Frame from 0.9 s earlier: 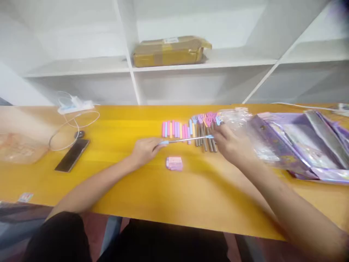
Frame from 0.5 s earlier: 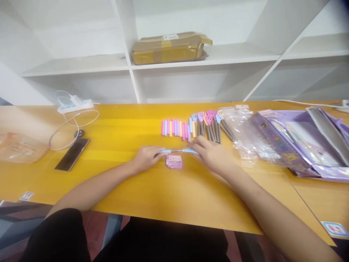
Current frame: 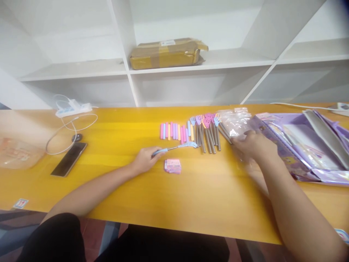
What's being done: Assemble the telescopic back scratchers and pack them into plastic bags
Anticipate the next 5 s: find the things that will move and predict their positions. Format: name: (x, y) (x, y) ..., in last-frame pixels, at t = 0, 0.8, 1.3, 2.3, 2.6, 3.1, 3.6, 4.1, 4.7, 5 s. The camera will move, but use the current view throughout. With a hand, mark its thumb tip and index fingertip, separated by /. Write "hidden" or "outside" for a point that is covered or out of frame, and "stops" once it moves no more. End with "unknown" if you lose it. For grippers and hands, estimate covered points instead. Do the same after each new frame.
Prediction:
blue telescopic back scratcher: (172, 148) (165, 139) (175, 154) (189, 165) (187, 167) (190, 168) (197, 164) (192, 172) (192, 170) (191, 169)
clear plastic bag: (240, 135) (233, 136) (177, 157) (147, 140) (150, 142) (152, 149) (143, 157) (153, 172) (167, 154) (163, 152)
left hand: (163, 153)/(163, 154) (159, 150)/(167, 149) (178, 172)/(178, 172) (146, 135)/(143, 136) (146, 134)/(144, 137) (161, 149)/(158, 146) (157, 165)/(143, 168) (168, 187)/(156, 185) (169, 165)/(168, 158) (164, 153)/(165, 153)
right hand: (232, 137)/(245, 135) (231, 127)/(231, 113) (180, 164)/(175, 153) (187, 164)/(180, 166) (185, 166)/(185, 176) (187, 166)/(187, 176) (190, 162)/(181, 157) (175, 175)/(178, 170) (177, 167)/(181, 170) (187, 164)/(187, 175)

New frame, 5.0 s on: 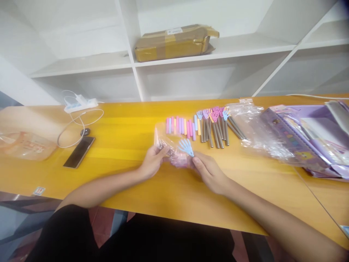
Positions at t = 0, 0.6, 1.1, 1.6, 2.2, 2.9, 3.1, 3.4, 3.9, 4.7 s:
blue telescopic back scratcher: (197, 162) (194, 160) (193, 163) (191, 164) (179, 148) (174, 153) (168, 144) (164, 147) (161, 149) (160, 147)
clear plastic bag: (170, 146) (165, 142) (164, 143) (171, 147) (156, 135) (147, 140) (141, 136) (150, 142) (154, 143) (157, 143)
left hand: (170, 147)/(171, 146) (167, 142)/(167, 144) (173, 150)/(172, 150) (180, 162)/(181, 157) (166, 143)/(167, 145) (173, 152)/(174, 154) (166, 143)/(167, 145) (172, 151)/(174, 154) (176, 160)/(179, 161) (181, 167)/(185, 166)
right hand: (194, 157)/(194, 168) (189, 158)/(199, 171) (189, 160)/(192, 173) (185, 161)/(181, 152) (190, 155)/(191, 164) (187, 159)/(181, 155) (193, 152)/(191, 151) (188, 161)/(191, 162) (190, 163)/(183, 162) (187, 170)/(182, 167)

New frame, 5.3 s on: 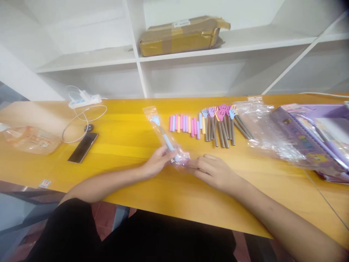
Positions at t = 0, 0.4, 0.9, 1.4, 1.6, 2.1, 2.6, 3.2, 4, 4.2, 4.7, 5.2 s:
blue telescopic back scratcher: (165, 137) (176, 144) (176, 146) (176, 146) (176, 146) (174, 146) (178, 149) (180, 149) (173, 172) (171, 172) (175, 182) (175, 186)
clear plastic bag: (165, 137) (175, 142) (175, 141) (174, 140) (173, 140) (172, 139) (177, 143) (180, 143) (172, 167) (172, 168) (176, 180) (176, 182)
left hand: (177, 151)/(180, 147) (183, 162)/(186, 157) (185, 178)/(187, 156) (185, 176)/(187, 158) (184, 175)/(186, 156) (184, 170)/(185, 156) (186, 175)/(188, 164) (183, 175)/(189, 164) (165, 135)/(165, 134) (164, 134)/(162, 132) (173, 147)/(171, 139) (173, 146)/(172, 142)
right hand: (194, 170)/(184, 170) (188, 172)/(185, 171) (188, 168)/(185, 167) (188, 168)/(184, 166) (188, 167)/(185, 164) (186, 166)/(188, 154) (185, 170)/(185, 180) (187, 170)/(193, 181) (183, 195)/(190, 206) (182, 184)/(188, 191) (188, 156)/(187, 151) (192, 148)/(193, 152)

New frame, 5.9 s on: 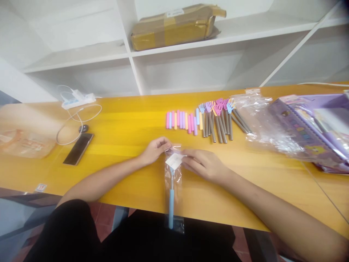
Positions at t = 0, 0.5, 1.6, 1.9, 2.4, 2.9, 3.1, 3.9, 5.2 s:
pink label card: (174, 161) (172, 166) (182, 145) (185, 143) (182, 141) (181, 142) (179, 145) (176, 150) (174, 151)
left hand: (172, 144)/(170, 147) (167, 138)/(165, 145) (172, 146)/(176, 148) (171, 144)/(177, 150) (171, 143)/(178, 149) (171, 143)/(178, 150) (172, 144)/(178, 150) (169, 143)/(178, 147) (177, 153)/(182, 154)
right hand: (187, 161)/(181, 159) (184, 164)/(176, 166) (186, 147)/(190, 148) (189, 148)/(193, 145) (188, 146)/(189, 143) (187, 146)/(187, 143) (186, 148)/(185, 145) (185, 152)/(181, 150) (181, 157)/(178, 155)

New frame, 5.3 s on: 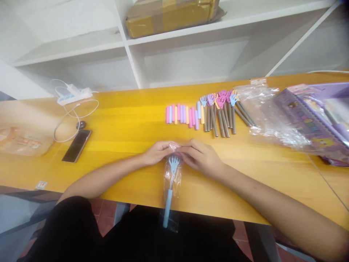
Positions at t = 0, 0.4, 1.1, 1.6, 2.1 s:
right hand: (181, 154)/(178, 151) (181, 156)/(177, 153) (186, 156)/(177, 154) stops

